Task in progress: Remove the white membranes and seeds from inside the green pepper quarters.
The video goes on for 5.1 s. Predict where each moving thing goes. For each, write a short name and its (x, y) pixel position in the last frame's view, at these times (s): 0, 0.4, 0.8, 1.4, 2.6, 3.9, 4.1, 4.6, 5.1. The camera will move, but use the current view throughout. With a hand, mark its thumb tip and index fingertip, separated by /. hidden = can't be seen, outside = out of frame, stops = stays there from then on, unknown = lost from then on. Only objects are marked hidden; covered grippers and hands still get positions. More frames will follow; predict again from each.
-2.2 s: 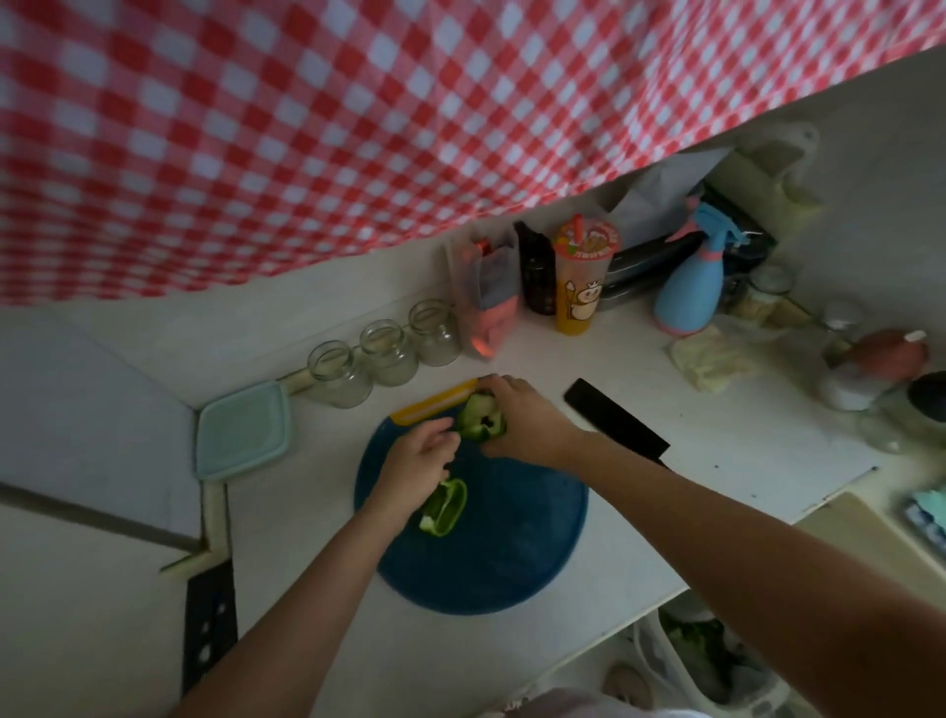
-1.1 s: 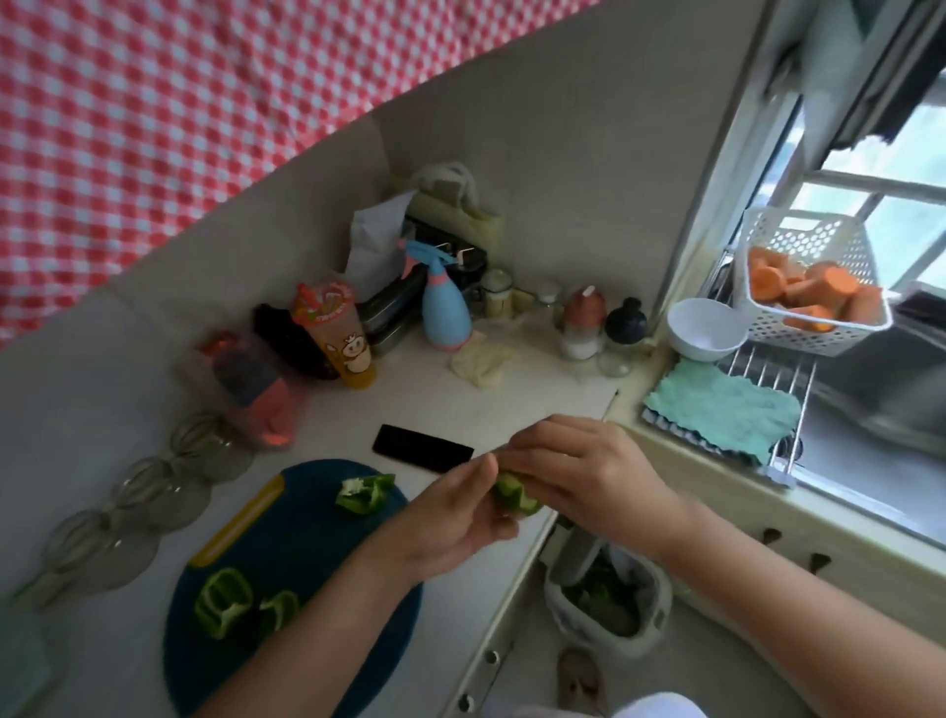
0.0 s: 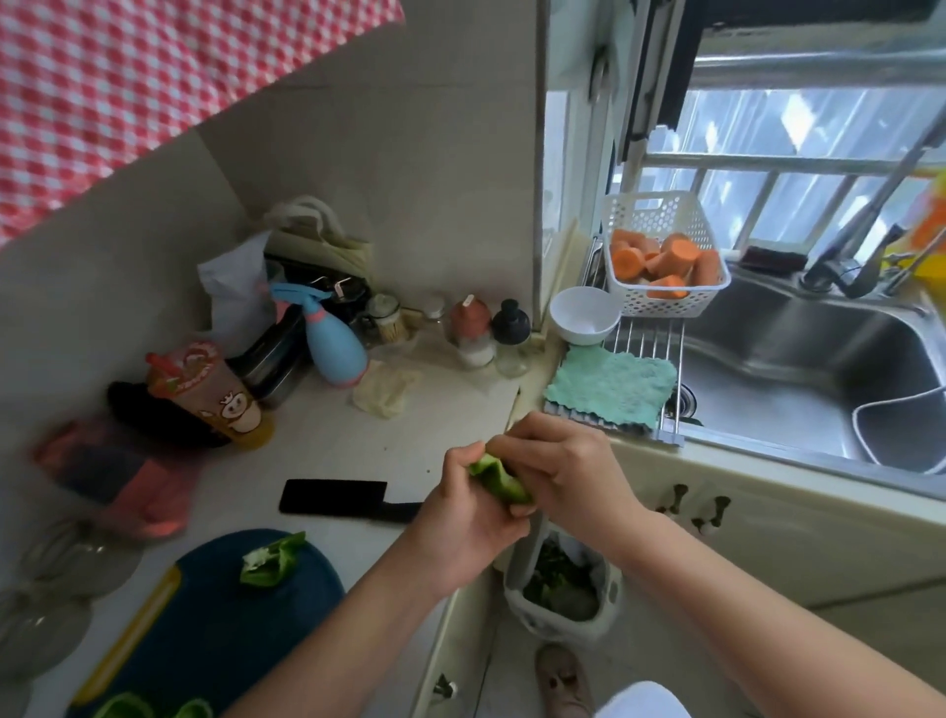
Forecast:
green pepper quarter: (500, 478) (526, 476) (560, 492) (545, 469) (544, 480) (570, 490) (568, 493) (554, 487) (560, 500)
left hand: (495, 443)/(541, 451) (531, 451)/(550, 448) (571, 470)/(571, 444) (576, 462)/(554, 433) (554, 497)/(544, 449) (562, 478)/(574, 438) (554, 481)/(570, 450) (538, 477)/(553, 452) (547, 487)/(559, 462)
right hand: (512, 450)/(488, 444) (525, 461)/(514, 422) (564, 493)/(548, 478) (560, 463)/(543, 442) (585, 488)/(577, 469) (576, 467)/(564, 452) (574, 479)/(566, 468) (603, 476)/(595, 470) (592, 481)/(583, 469)

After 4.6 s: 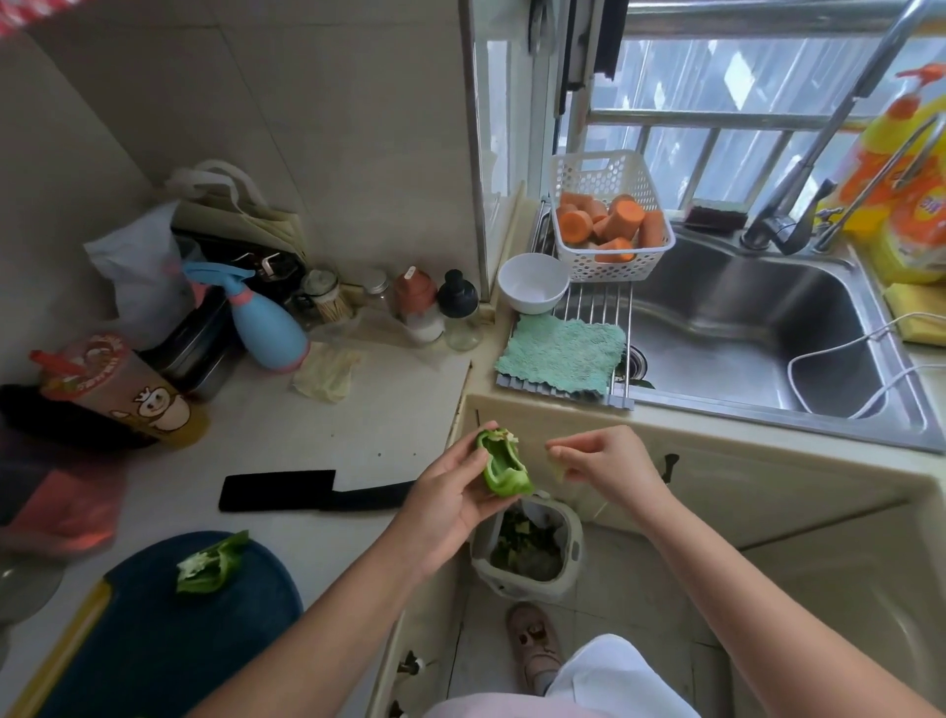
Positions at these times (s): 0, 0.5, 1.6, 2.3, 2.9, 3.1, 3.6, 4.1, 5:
green pepper quarter: (504, 463) (510, 476) (513, 490) (504, 498) (507, 493) (507, 486) (510, 472) (515, 475) (519, 479)
left hand: (487, 455)/(502, 427) (496, 464)/(508, 437) (506, 467)/(530, 476) (503, 475)/(521, 471) (508, 468)/(526, 473) (500, 477)/(509, 455) (506, 476)/(515, 430) (512, 486)/(520, 436) (525, 498)/(531, 446)
right hand: (553, 447)/(546, 441) (543, 453)/(534, 442) (520, 463)/(502, 445) (531, 457)/(528, 441) (531, 452)/(523, 443) (552, 447)/(530, 437) (523, 455)/(525, 444) (505, 461)/(512, 460) (523, 466)/(527, 457)

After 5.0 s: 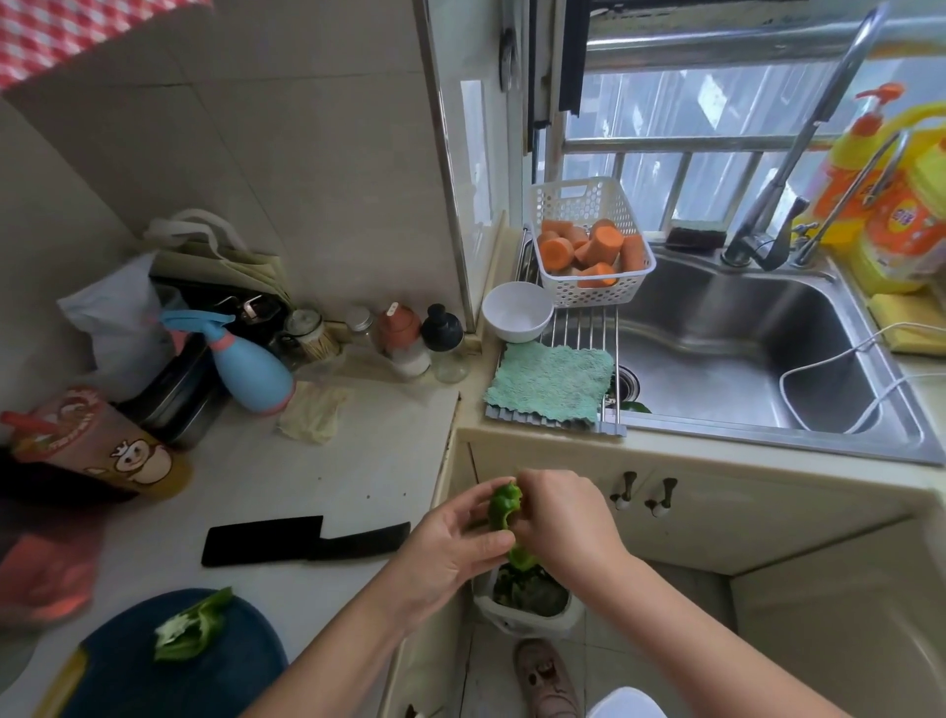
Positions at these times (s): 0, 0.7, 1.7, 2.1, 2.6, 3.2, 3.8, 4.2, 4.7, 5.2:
green pepper quarter: (508, 521) (488, 496) (502, 495) (504, 500) (493, 502) (511, 503) (516, 502) (511, 485) (499, 487) (513, 502)
left hand: (515, 543)/(519, 485) (487, 508)/(496, 463) (501, 474)/(524, 464) (504, 477)/(521, 465) (495, 471)/(503, 460) (512, 486)/(522, 471) (532, 506)/(530, 472) (535, 496)/(519, 452) (489, 465)/(522, 465) (493, 473)/(532, 487)
right hand: (512, 506)/(517, 495) (560, 487)/(526, 479) (492, 481)/(488, 484) (496, 485)/(488, 485) (540, 487)/(512, 481) (505, 524)/(502, 525) (522, 535)/(534, 544) (528, 504)/(514, 504) (550, 482)/(539, 470) (511, 488)/(511, 459)

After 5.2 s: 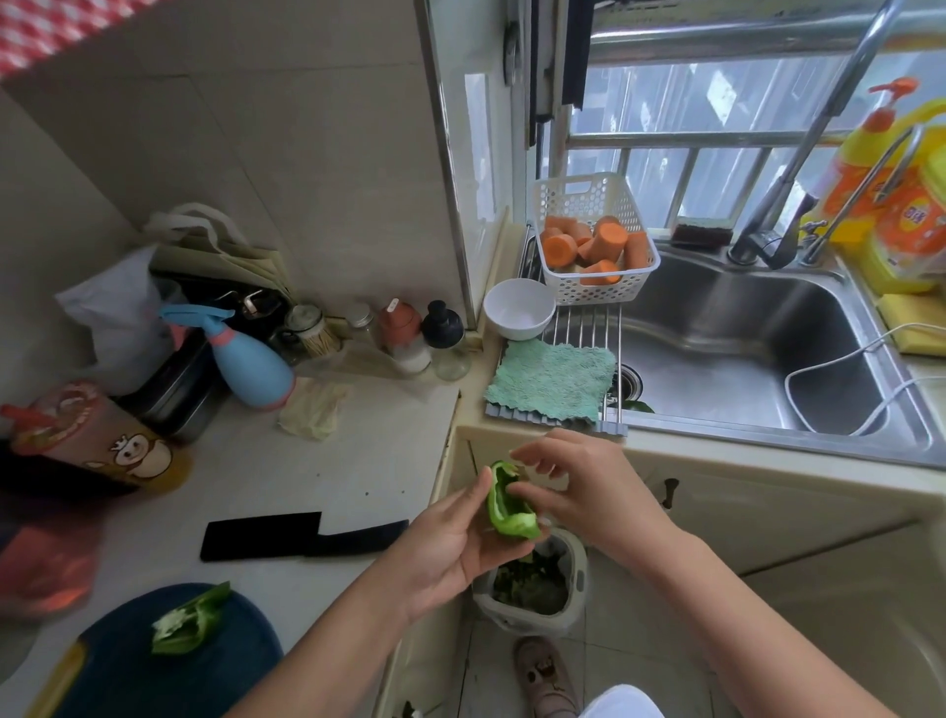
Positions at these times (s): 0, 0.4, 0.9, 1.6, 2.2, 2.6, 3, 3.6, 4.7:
green pepper quarter: (510, 502) (517, 510) (434, 509) outside (84, 717) (73, 715) stops
green pepper quarter: (189, 620) (189, 620) (189, 620) (189, 620) (189, 620) (198, 611) (232, 598) (373, 531) (463, 516)
left hand: (490, 473)/(530, 487) (503, 480)/(538, 499) (418, 479)/(450, 487) (28, 715)/(57, 696) (57, 713)/(81, 690) (223, 608)/(146, 612) (247, 612)/(201, 580) (365, 552)/(376, 494) (462, 471)/(476, 503)
right hand: (509, 488)/(509, 458) (520, 495)/(520, 491) (452, 470)/(450, 474) (265, 589)/(258, 578) (288, 638)/(260, 650) (255, 602)/(262, 629) (310, 550)/(305, 553) (385, 541)/(342, 502) (478, 531)/(476, 514)

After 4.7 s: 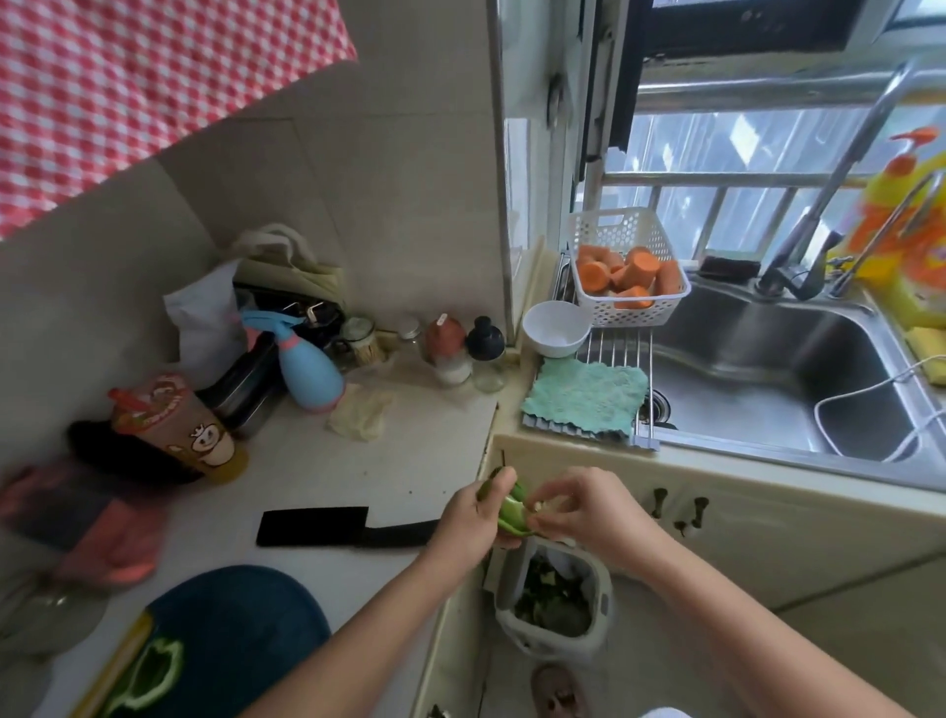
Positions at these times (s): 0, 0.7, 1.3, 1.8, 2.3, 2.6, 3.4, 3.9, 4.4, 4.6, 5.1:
green pepper quarter: (510, 508) (512, 509) (502, 487) (495, 491) (501, 494) (504, 500) (498, 515) (508, 508) (511, 505) (513, 507) (512, 514)
left hand: (512, 466)/(521, 499) (525, 471)/(520, 499) (517, 468)/(509, 496) (513, 472)/(504, 501) (520, 478)/(504, 504) (522, 480)/(506, 505) (489, 474)/(506, 495) (498, 466)/(529, 487) (504, 466)/(527, 478) (506, 464)/(531, 485) (505, 469)/(521, 498)
right hand: (525, 521)/(523, 506) (511, 539)/(535, 522) (508, 525)/(521, 521) (508, 521)/(517, 526) (508, 523)/(519, 530) (515, 521)/(526, 529) (520, 509)/(522, 504) (512, 519)/(529, 526) (511, 519)/(533, 528) (511, 517)/(520, 526) (509, 513)/(501, 512)

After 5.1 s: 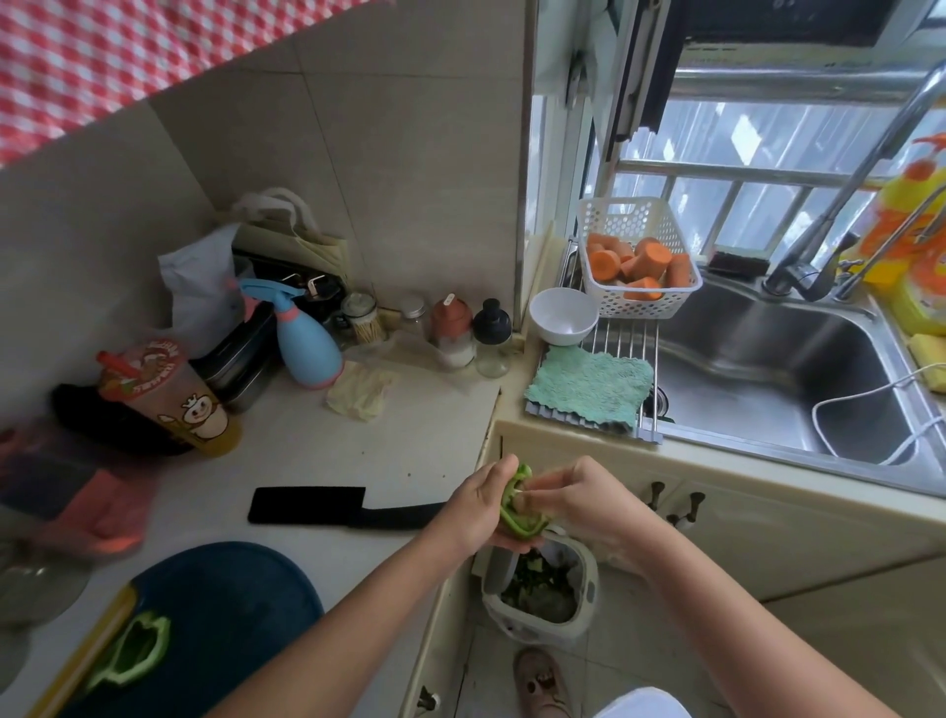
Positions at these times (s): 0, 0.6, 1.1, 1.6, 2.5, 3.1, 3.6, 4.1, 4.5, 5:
green pepper quarter: (519, 502) (496, 499) (509, 497) (520, 495) (524, 478) (522, 478) (496, 481) (518, 483) (532, 487) (531, 477)
left hand: (514, 455)/(528, 486) (483, 458)/(503, 471) (511, 450)/(533, 466) (527, 445)/(535, 457) (535, 428)/(531, 479) (519, 437)/(539, 467) (487, 446)/(512, 461) (520, 451)/(533, 449) (538, 455)/(547, 452) (534, 445)/(549, 448)
right hand: (517, 501)/(508, 499) (542, 462)/(546, 475) (513, 524)/(514, 513) (525, 523)/(536, 519) (524, 510)/(537, 510) (532, 492)/(527, 485) (556, 479)/(548, 479) (534, 495)/(534, 489) (530, 524)/(542, 530) (521, 514)/(552, 519)

